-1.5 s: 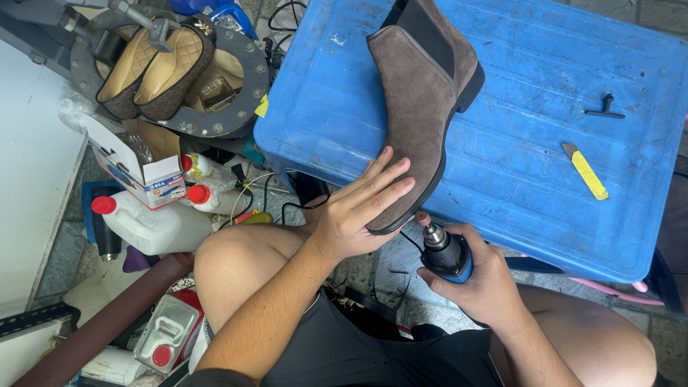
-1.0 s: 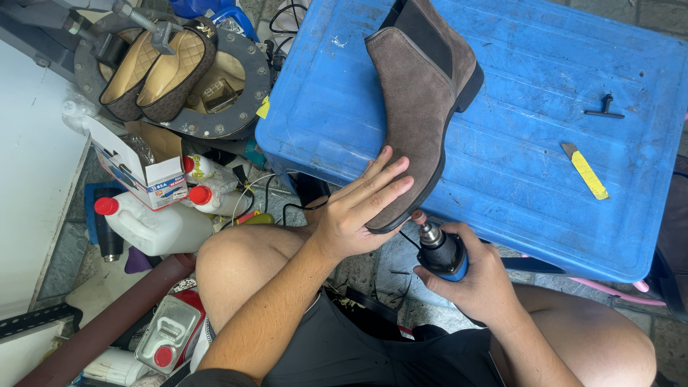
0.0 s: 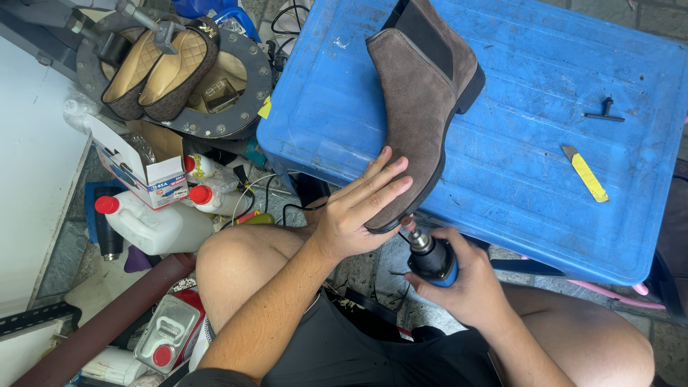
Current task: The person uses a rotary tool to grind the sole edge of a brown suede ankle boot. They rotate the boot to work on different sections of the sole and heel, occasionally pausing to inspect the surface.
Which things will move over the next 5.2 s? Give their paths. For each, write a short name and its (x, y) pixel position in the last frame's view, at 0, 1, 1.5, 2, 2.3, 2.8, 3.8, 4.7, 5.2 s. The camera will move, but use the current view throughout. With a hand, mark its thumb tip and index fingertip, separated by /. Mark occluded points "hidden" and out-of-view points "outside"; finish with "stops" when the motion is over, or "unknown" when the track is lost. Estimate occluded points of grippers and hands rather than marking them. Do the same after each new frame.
blue and black rotary tool: (439, 266) (424, 273) (469, 246) (462, 239) (460, 234) (457, 235) (460, 238) (435, 253) (421, 259)
left hand: (410, 218)/(409, 178) (411, 223)/(407, 178) (405, 216)/(403, 178) (387, 211)/(391, 176) (386, 212)/(390, 175) (384, 214)/(389, 175) (384, 210)/(388, 173) stops
right hand: (407, 279)/(427, 240) (397, 287)/(414, 246) (436, 256)/(454, 224) (429, 243)/(449, 215) (429, 240)/(449, 213) (427, 242)/(446, 214) (427, 243)/(448, 215) (400, 264)/(422, 233) (391, 271)/(414, 236)

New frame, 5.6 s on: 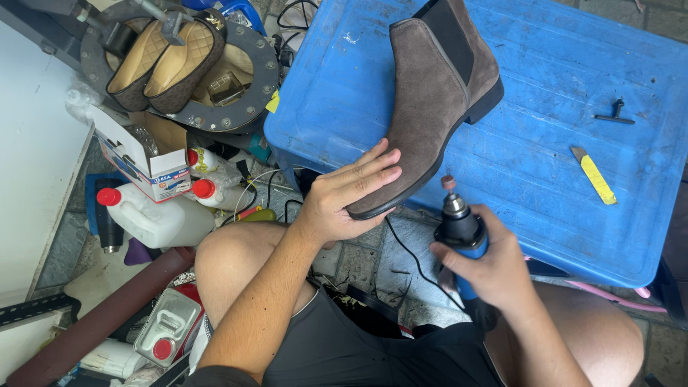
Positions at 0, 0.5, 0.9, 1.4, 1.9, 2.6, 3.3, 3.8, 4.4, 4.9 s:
blue and black rotary tool: (467, 245) (469, 238) (456, 247) (457, 244) (432, 259) (477, 254) (472, 257) (457, 264) (453, 268) (451, 266)
left hand: (394, 204)/(400, 169) (393, 206)/(400, 170) (392, 206)/(399, 170) (391, 206)/(399, 170) (390, 203)/(399, 168) (421, 192)/(409, 147) (421, 199)/(427, 163) (427, 206)/(426, 162) stops
right hand: (434, 249)/(453, 221) (436, 242)/(456, 215) (422, 253)/(443, 220) (424, 254)/(442, 226) (404, 269)/(423, 230) (442, 264)/(463, 227) (436, 265)/(456, 232) (423, 273)/(447, 240) (420, 275)/(450, 238) (417, 275)/(447, 237)

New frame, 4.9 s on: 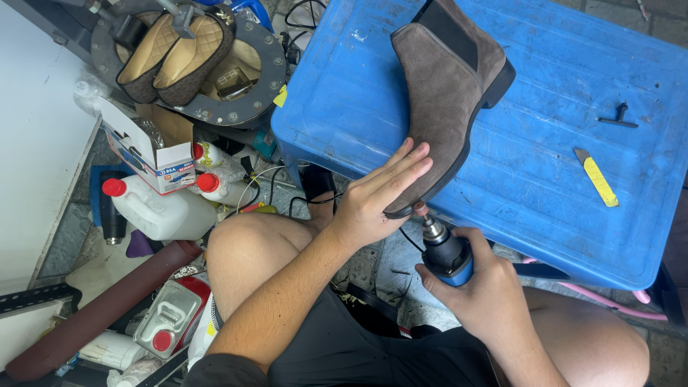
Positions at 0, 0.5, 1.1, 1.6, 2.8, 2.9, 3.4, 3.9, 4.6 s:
brown suede ankle boot: (445, 98) (449, 96) (449, 97) (458, 110) stops
blue and black rotary tool: (451, 264) (441, 270) (459, 263) (481, 259) (473, 260) (471, 261) (475, 264) (479, 257) (445, 275)
left hand: (431, 208)/(429, 157) (425, 208)/(428, 156) (427, 202)/(429, 156) (390, 204)/(405, 156) (390, 211)/(409, 161) (391, 210)/(409, 162) (391, 209)/(409, 162) (392, 209)/(409, 162) (388, 212)/(406, 161)
right hand: (418, 272)/(448, 235) (413, 279)/(440, 241) (425, 271)/(453, 235) (450, 248)/(466, 231) (441, 246)/(458, 227) (439, 250)/(455, 232) (442, 255)/(458, 236) (448, 241)/(459, 224) (409, 274)/(429, 244)

